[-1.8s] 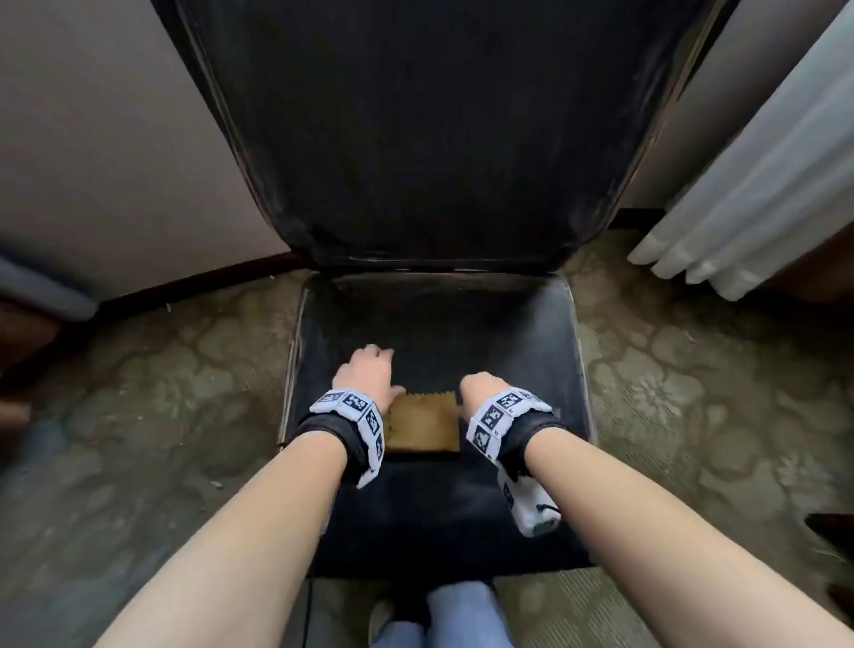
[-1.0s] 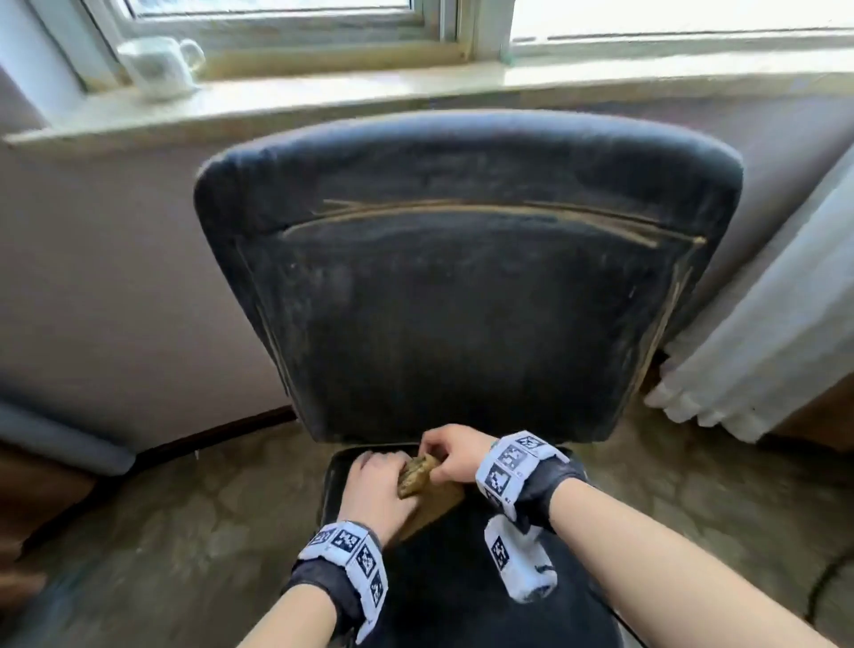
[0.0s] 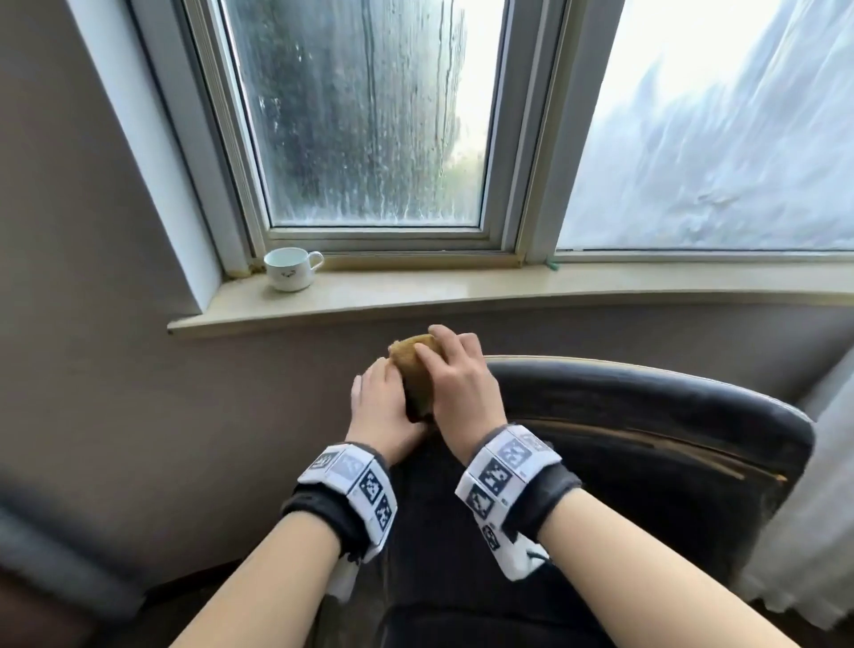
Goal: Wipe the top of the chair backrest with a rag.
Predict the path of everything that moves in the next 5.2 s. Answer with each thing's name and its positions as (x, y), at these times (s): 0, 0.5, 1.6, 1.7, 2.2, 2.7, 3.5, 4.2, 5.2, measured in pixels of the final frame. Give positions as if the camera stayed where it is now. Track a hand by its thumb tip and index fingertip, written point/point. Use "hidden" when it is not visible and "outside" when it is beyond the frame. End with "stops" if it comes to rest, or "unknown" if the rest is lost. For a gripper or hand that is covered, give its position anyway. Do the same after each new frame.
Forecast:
yellow-brown rag: (416, 367) (421, 385) (588, 376) (579, 377) (709, 409) (766, 424) (582, 445) (527, 435) (513, 450)
left hand: (425, 405)/(403, 361) (429, 417)/(392, 365) (423, 423)/(381, 368) (426, 412)/(397, 352) (454, 403)/(466, 347) (454, 408)/(450, 349) (438, 456)/(434, 358) (432, 464)/(431, 355) (397, 478)/(409, 365)
right hand: (439, 384)/(424, 365) (434, 373)/(428, 363) (589, 346)/(575, 343) (568, 351)/(555, 343) (716, 391)/(700, 382) (780, 411)/(758, 397) (605, 435)/(586, 426) (544, 432)/(531, 430) (533, 453)/(523, 440)

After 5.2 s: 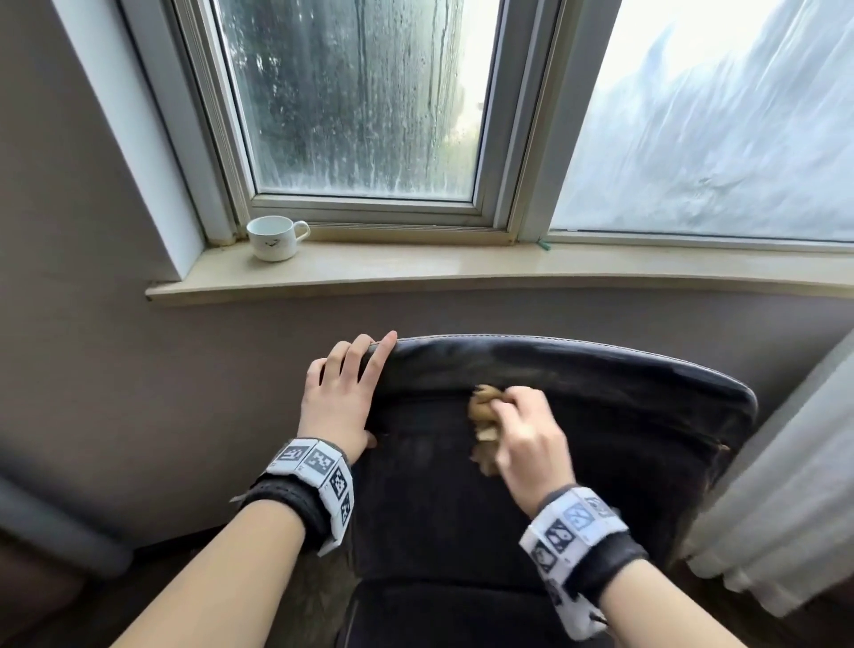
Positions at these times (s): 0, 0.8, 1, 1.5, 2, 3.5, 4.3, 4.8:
yellow-brown rag: (487, 428) (702, 476) (753, 437) (736, 451) (707, 453) (705, 509) (665, 510) (672, 566)
left hand: (372, 452)/(388, 339) (482, 462)/(507, 345) (580, 454)/(616, 345) (631, 470)/(684, 369) (624, 459)/(681, 362) (624, 448)/(679, 360) (637, 491)/(680, 437) (639, 519)/(675, 436)
right hand: (508, 431)/(499, 419) (725, 469)/(711, 454) (791, 431)/(782, 406) (769, 448)/(768, 430) (739, 451)/(731, 433) (728, 511)/(715, 493) (674, 513)/(685, 485) (682, 559)/(680, 535)

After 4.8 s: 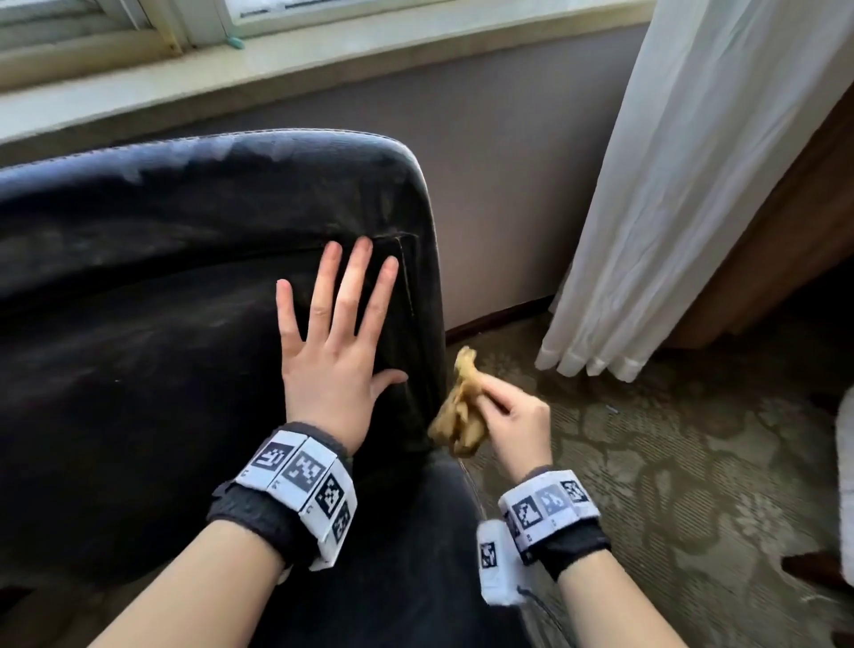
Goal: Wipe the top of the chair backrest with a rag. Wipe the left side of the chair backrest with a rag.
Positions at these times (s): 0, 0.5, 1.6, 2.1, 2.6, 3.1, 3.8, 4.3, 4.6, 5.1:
yellow-brown rag: (460, 408) (426, 413) (445, 428) (445, 422) (322, 292) outside outside outside outside outside
left hand: (393, 379)/(385, 259) (389, 370)/(375, 255) (382, 363)/(365, 258) (381, 364)/(358, 258) (284, 337)/(272, 271) outside outside outside outside outside
right hand: (471, 396)/(464, 371) (434, 409)/(439, 372) (440, 425)/(438, 409) (440, 426)/(427, 429) (329, 277)/(308, 226) (6, 364)/outside outside outside outside outside

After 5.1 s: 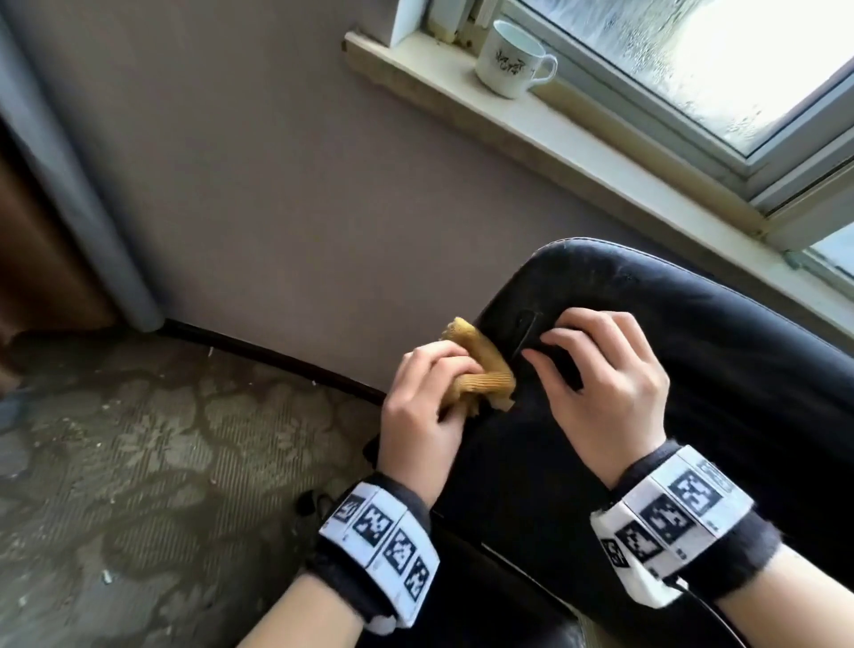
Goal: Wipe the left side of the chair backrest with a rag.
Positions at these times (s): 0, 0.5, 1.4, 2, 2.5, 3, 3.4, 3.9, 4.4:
yellow-brown rag: (478, 370) (404, 443) (439, 426) (450, 415) (433, 400) (397, 477) (414, 462) (395, 447) (412, 456)
left hand: (461, 388)/(473, 369) (388, 456)/(405, 439) (426, 457)/(442, 421) (430, 437)/(447, 397) (412, 406)/(432, 364) (367, 489)/(402, 462) (391, 462)/(422, 427) (366, 433)/(394, 398) (422, 455)/(416, 429)
right hand: (541, 334)/(554, 337) (545, 326)/(556, 336) (557, 328)/(570, 342) (558, 327)/(572, 343) (564, 327)/(577, 346) (570, 327)/(585, 346) stops

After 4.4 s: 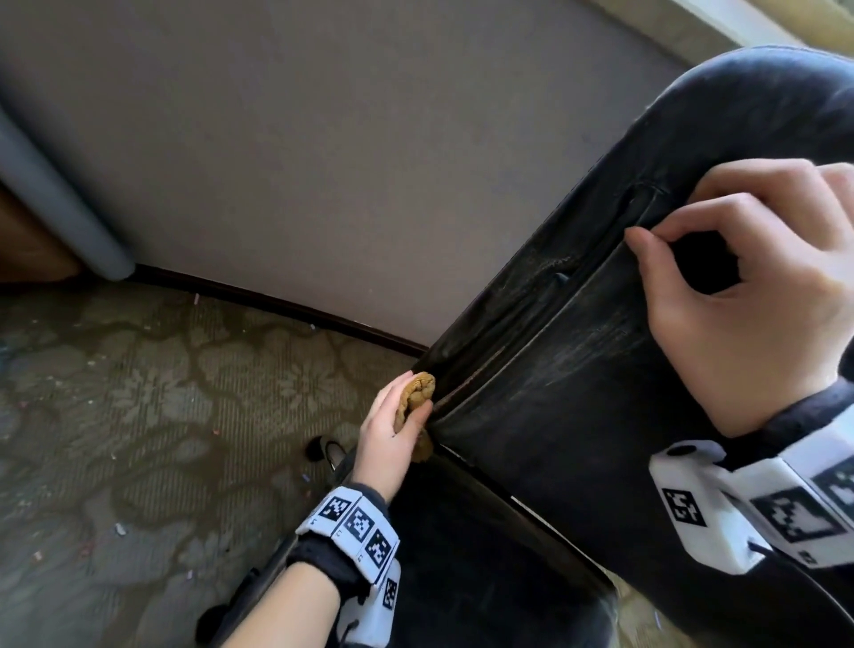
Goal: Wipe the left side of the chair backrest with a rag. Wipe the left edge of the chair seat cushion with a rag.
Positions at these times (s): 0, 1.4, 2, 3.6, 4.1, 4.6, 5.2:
yellow-brown rag: (416, 405) (316, 456) (373, 416) (337, 480) (278, 564) outside (367, 451)
left hand: (428, 403)/(420, 372) (316, 468)/(328, 434) (330, 574)/(310, 480) outside/(239, 557) outside/(208, 596) outside/(183, 643) (307, 595)/(313, 531)
right hand: (660, 209)/(675, 245) (370, 486)/(370, 470) (379, 435)/(372, 418) (328, 544)/(318, 510) unknown

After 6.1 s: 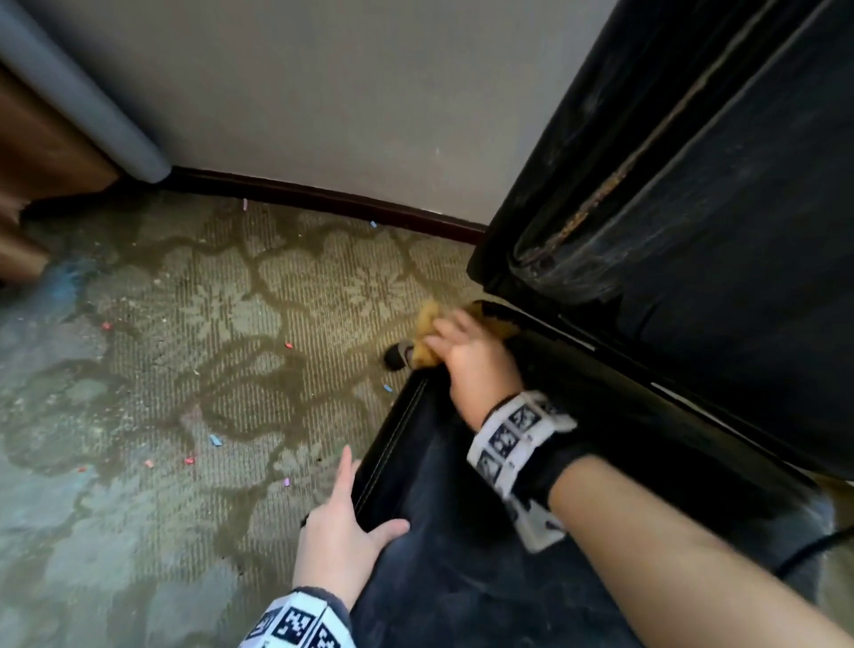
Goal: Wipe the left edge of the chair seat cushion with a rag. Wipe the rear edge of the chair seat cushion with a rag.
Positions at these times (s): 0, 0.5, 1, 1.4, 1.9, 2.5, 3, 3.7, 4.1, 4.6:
yellow-brown rag: (447, 330) (480, 148) (609, 182) outside (567, 222) (478, 316) (550, 352) (654, 430) (585, 377) (674, 434)
left hand: (407, 516)/(343, 433) (421, 396)/(389, 311) (572, 347)/(545, 291) (590, 338)/(522, 205) (477, 376)/(404, 280) (458, 416)/(426, 336) (468, 494)/(444, 390) (527, 445)/(507, 356) (565, 467)/(556, 371) (726, 479)/(671, 423)
right hand: (442, 346)/(424, 334) (511, 189)/(490, 213) (546, 253)/(575, 295) (662, 97)/(670, 140) (456, 265)/(465, 300) (494, 346)/(486, 357) (566, 410)/(559, 365) (663, 471)/(647, 449) (593, 418)/(573, 411) (732, 452)/(703, 424)

